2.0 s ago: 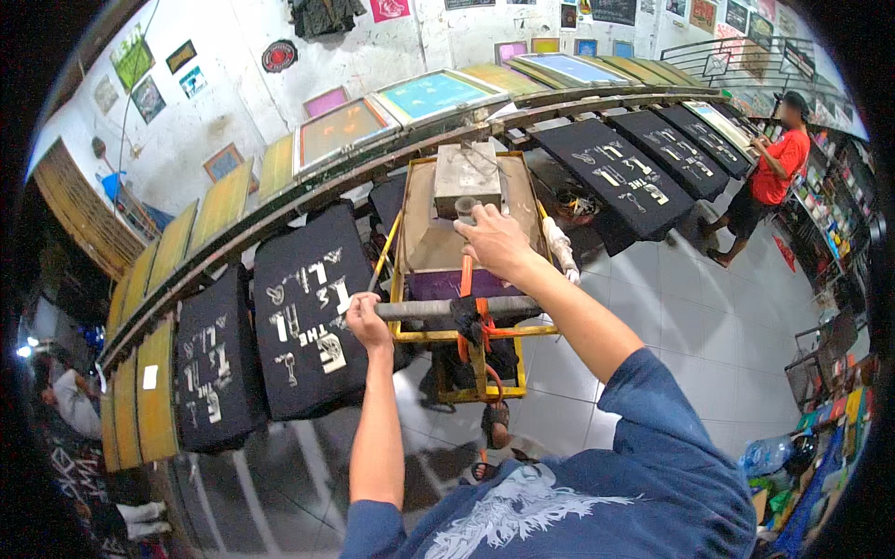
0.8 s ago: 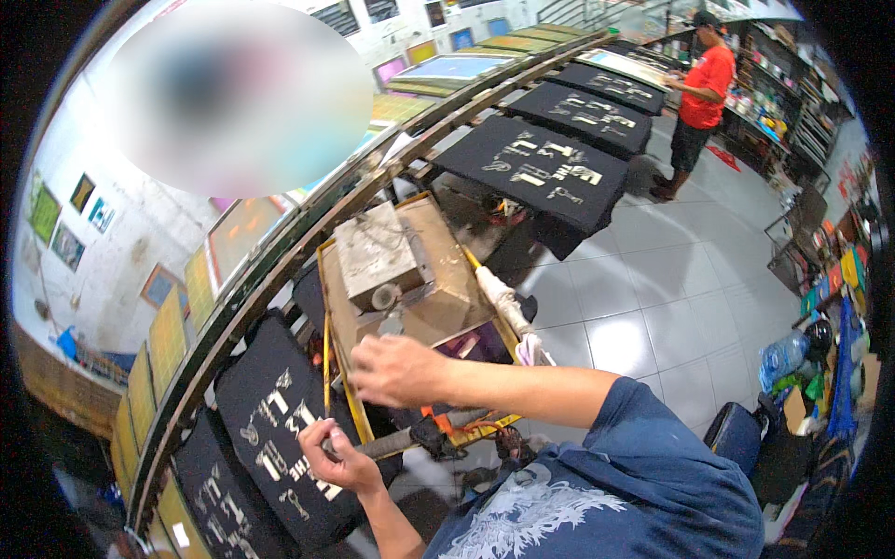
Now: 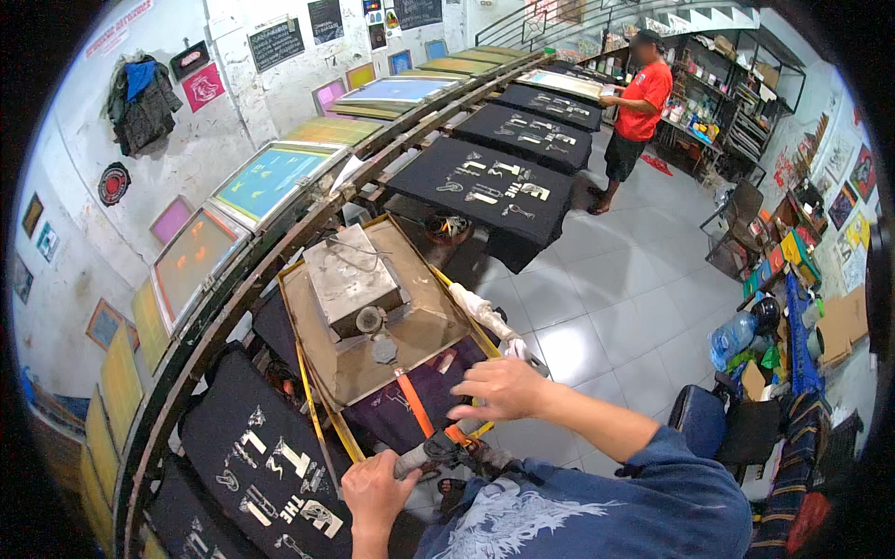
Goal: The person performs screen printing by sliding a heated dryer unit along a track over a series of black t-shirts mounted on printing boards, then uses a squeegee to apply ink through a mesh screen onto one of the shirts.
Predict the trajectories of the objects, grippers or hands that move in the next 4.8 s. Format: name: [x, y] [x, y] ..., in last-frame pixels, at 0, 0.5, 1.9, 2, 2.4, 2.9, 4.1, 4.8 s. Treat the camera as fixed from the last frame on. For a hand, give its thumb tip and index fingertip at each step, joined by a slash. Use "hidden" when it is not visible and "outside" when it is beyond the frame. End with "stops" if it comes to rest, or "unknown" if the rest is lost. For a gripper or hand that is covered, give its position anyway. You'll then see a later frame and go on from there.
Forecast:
left hand: [421, 474]/[394, 473] [412, 465]/[395, 465] [412, 461]/[396, 465] stops
right hand: [454, 418]/[474, 397] [476, 399]/[509, 396] stops

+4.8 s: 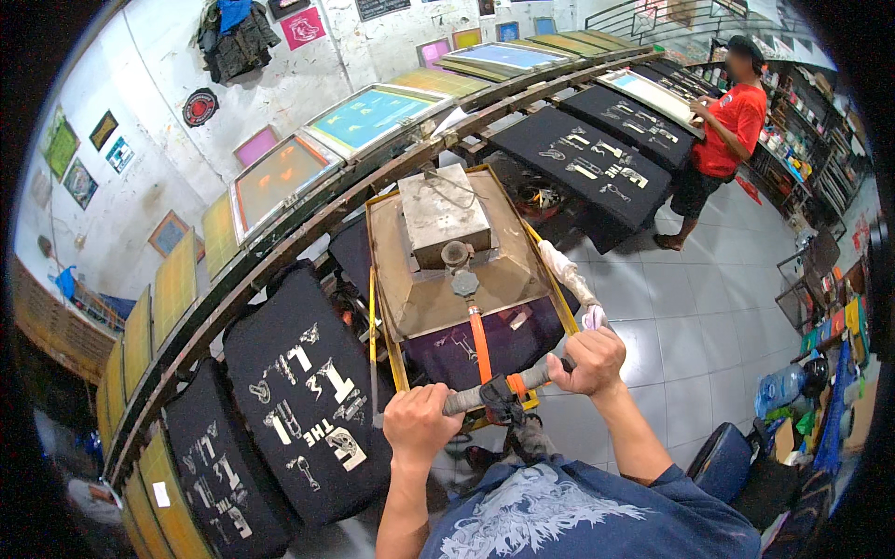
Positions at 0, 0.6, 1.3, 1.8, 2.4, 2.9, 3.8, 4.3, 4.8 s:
metal dryer unit with yellow frame: [463, 279] [460, 312] [422, 301] [421, 289] [419, 292] [417, 294] [417, 293] [423, 288] [424, 287]
left hand: [457, 403]/[442, 404] [477, 441]/[460, 444] [468, 422]/[451, 427] [441, 412]/[435, 415] [446, 414]/[438, 419] [454, 415]/[443, 418] [449, 408]/[444, 413] [443, 411]/[442, 413] [441, 411]/[439, 412]
right hand: [548, 354]/[576, 362] [558, 376]/[588, 374] [524, 333]/[552, 322] [510, 325]/[537, 317] [510, 330]/[536, 321] [517, 330]/[544, 320] [516, 327]/[540, 318] [515, 331]/[537, 319] [416, 315]/[402, 303]

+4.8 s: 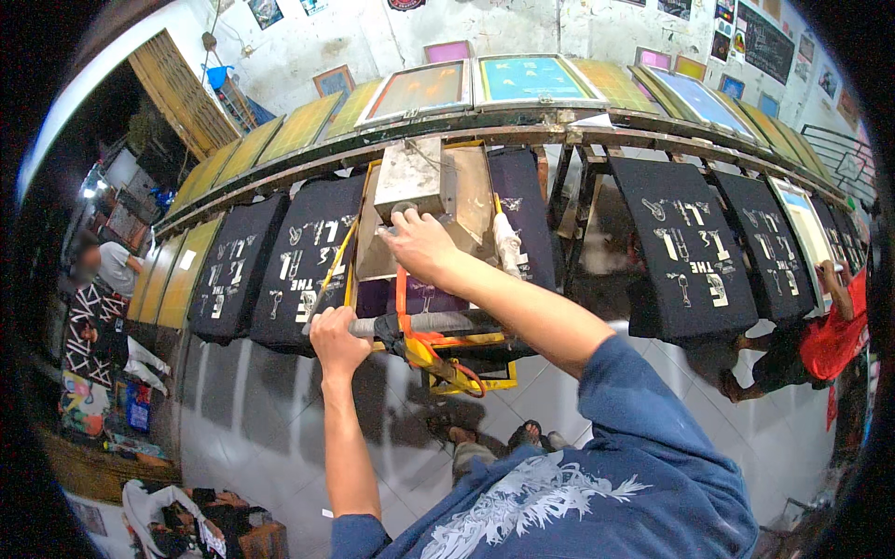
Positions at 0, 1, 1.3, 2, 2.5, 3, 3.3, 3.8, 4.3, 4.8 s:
metal dryer unit with yellow frame: [417, 235] [408, 239] [412, 234] [411, 239] [443, 284] [495, 299] [509, 308] [493, 309] [496, 306] [482, 306]
left hand: [360, 326]/[352, 324] [361, 333]/[353, 330] [363, 329]/[357, 326] [365, 335]/[357, 334] [416, 400]/[407, 399] [466, 412]/[456, 415] [487, 437]/[477, 433] [444, 421]/[433, 423] [427, 409]/[422, 417] [418, 406]/[411, 420]
right hand: [395, 250]/[393, 235] [399, 290]/[414, 264] [426, 329]/[464, 320] [424, 340]/[466, 326] [481, 406]/[529, 387] [539, 424]/[588, 415] [558, 433]/[607, 420] [512, 443]/[564, 435] [519, 453]/[536, 424] outside

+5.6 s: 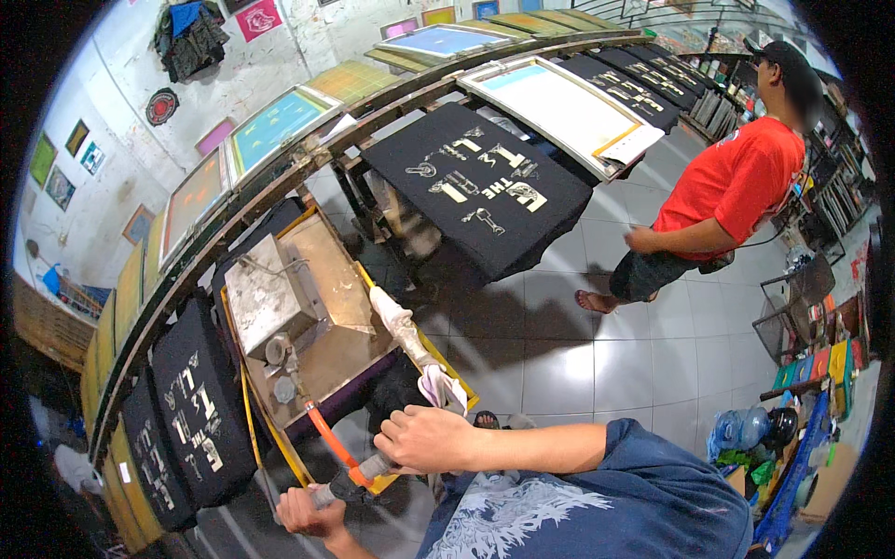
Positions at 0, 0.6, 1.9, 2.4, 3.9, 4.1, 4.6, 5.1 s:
metal dryer unit with yellow frame: [301, 370] [298, 372] [293, 375] [296, 372] [256, 443] [259, 441] [264, 430] [224, 428]
left hand: [308, 489]/[311, 504] [320, 487]/[318, 494] [323, 478]/[323, 490] [348, 477]/[328, 487] [231, 496]/[228, 506] [228, 495]/[228, 507] [236, 500]/[232, 507] [192, 442]/[188, 445]
right hand: [393, 465]/[398, 442] [402, 467]/[406, 440] [405, 458]/[411, 431] [414, 449]/[415, 417] [312, 550]/[343, 540] [317, 553]/[344, 537] [309, 542]/[358, 530] [240, 516]/[277, 528]

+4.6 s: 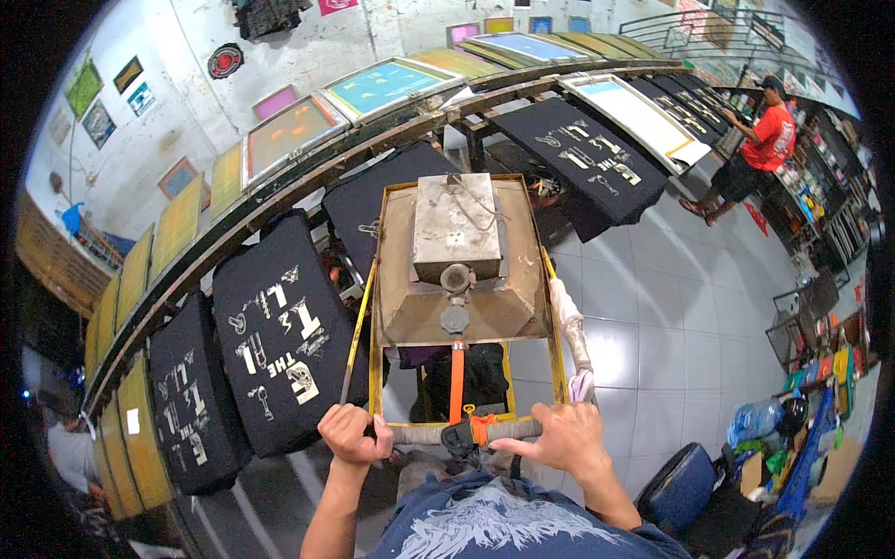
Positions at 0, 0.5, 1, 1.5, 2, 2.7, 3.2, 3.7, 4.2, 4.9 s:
metal dryer unit with yellow frame: [456, 310] [403, 308] [395, 308] [397, 304] [397, 304] [392, 307] [384, 311] [377, 311] [387, 307] [339, 341]
left hand: [373, 417]/[363, 430] [306, 349]/[294, 355] [302, 334]/[291, 340] [310, 329]/[299, 336] [309, 327]/[299, 333] [312, 325]/[302, 333] [313, 326]/[306, 333] [312, 325]/[308, 330] [318, 325]/[313, 331] [285, 413]/[279, 429]
right hand: [493, 448]/[541, 425] [377, 440]/[430, 448] [359, 428]/[418, 440] [367, 418]/[428, 431] [386, 408]/[422, 431] [409, 406]/[427, 429] [416, 405]/[437, 427] [413, 404]/[435, 427] [398, 409]/[424, 428] [389, 432]/[422, 445]

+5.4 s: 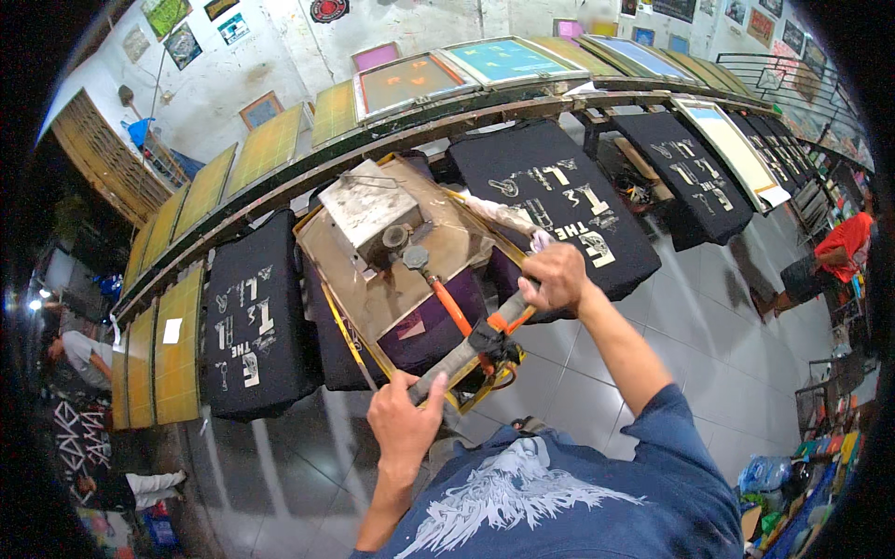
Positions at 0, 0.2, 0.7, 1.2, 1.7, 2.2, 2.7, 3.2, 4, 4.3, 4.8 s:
metal dryer unit with yellow frame: [414, 261] [396, 260] [393, 250] [381, 229] [376, 224] [374, 219] [373, 217] [364, 217] [408, 187] stops
left hand: [442, 378]/[413, 384] [473, 364]/[440, 373] [501, 317]/[472, 325] [486, 264]/[461, 275] [485, 252]/[461, 262] [481, 240]/[458, 252] [486, 244]/[463, 253] [485, 244]/[463, 257] [466, 248]/[447, 261] stops
right hand: [519, 281]/[536, 276] [512, 254]/[520, 239] [514, 206]/[510, 193] [481, 159]/[479, 163] [463, 146]/[467, 149] [456, 144]/[458, 142] [443, 148]/[449, 136] [391, 203]/[388, 186] [531, 283]/[523, 255] [560, 307]/[558, 269] [543, 296]/[545, 262]

